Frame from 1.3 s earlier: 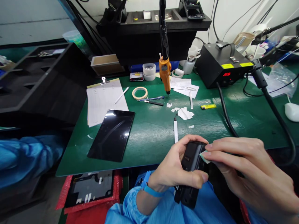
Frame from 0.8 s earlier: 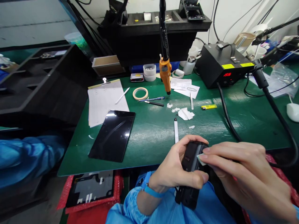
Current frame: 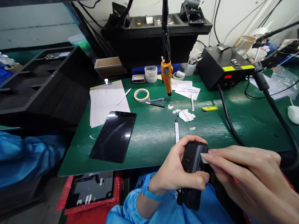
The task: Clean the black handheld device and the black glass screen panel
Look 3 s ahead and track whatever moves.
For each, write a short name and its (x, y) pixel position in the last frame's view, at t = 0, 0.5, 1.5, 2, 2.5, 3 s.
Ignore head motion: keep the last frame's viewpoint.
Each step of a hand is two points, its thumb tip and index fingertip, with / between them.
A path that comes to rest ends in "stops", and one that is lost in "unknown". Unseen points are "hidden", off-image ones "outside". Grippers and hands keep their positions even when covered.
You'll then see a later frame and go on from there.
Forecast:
green and white buffing block: (205, 158) (201, 159) (225, 153) (239, 160) (220, 165) (215, 166)
left hand: (220, 193)/(204, 144) (220, 191)/(204, 143) (216, 176)/(202, 143) (198, 140)/(202, 143) (202, 139)/(204, 144) (207, 140)/(207, 144)
right hand: (216, 161)/(202, 155) (217, 162)/(203, 155) (227, 156)/(219, 150) (235, 155)/(229, 151) (225, 165)/(215, 162) (226, 171)/(210, 164)

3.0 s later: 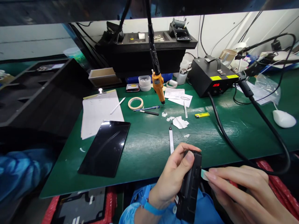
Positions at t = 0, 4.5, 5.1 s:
green and white buffing block: (206, 176) (195, 142) (203, 143)
right hand: (217, 181)/(201, 174) (195, 149)/(194, 139) (203, 145)/(200, 137)

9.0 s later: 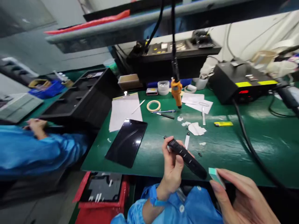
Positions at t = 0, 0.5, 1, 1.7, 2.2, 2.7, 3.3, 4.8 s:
black handheld device: (186, 158) (182, 159) (181, 160) (183, 161) (184, 160) (184, 159) (183, 159) (181, 164)
green and white buffing block: (216, 177) (204, 179) (203, 179) (206, 182) (202, 177) (201, 174) (200, 174) hidden
left hand: (178, 154)/(171, 138) (176, 158)/(169, 139) (179, 162)/(169, 142) (180, 164)/(172, 144) (181, 161)/(170, 142) (180, 159)/(170, 142) (180, 158)/(170, 142) (170, 156)/(167, 140)
right hand: (214, 177)/(215, 173) (204, 184)/(200, 173) (192, 187)/(195, 170) (210, 193)/(203, 177) (207, 196)/(201, 170) (205, 188)/(200, 164) (207, 190)/(200, 165) unknown

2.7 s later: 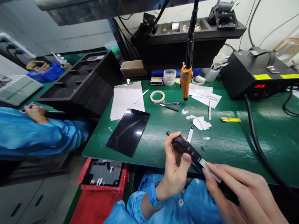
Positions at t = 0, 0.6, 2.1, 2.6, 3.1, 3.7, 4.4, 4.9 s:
black handheld device: (190, 153) (190, 153) (189, 158) (188, 159) (178, 151) (178, 148) (187, 150) (192, 151)
green and white buffing block: (210, 170) (209, 170) hidden (222, 149) stops
small black plastic piece: (203, 149) (203, 149) (203, 149) (203, 149) (203, 150) (208, 154) (229, 180) (233, 185)
left hand: (187, 152)/(175, 134) (187, 152)/(175, 134) (177, 148)/(173, 132) (176, 150)/(173, 133) (176, 138)/(165, 127) (175, 138)/(164, 126) (179, 139)/(170, 129) (185, 144)/(171, 128)

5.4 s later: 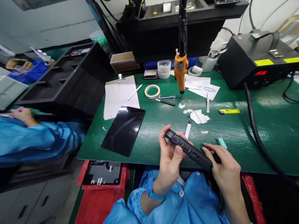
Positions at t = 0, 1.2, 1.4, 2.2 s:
green and white buffing block: (222, 143) (238, 160) (241, 163) (217, 167)
left hand: (180, 143)/(170, 127) (181, 144)/(171, 127) (183, 145)/(172, 127) (187, 148)/(175, 130)
right hand: (204, 148)/(203, 146) (233, 160)/(238, 150) (240, 160)/(235, 148) (216, 171)/(211, 161)

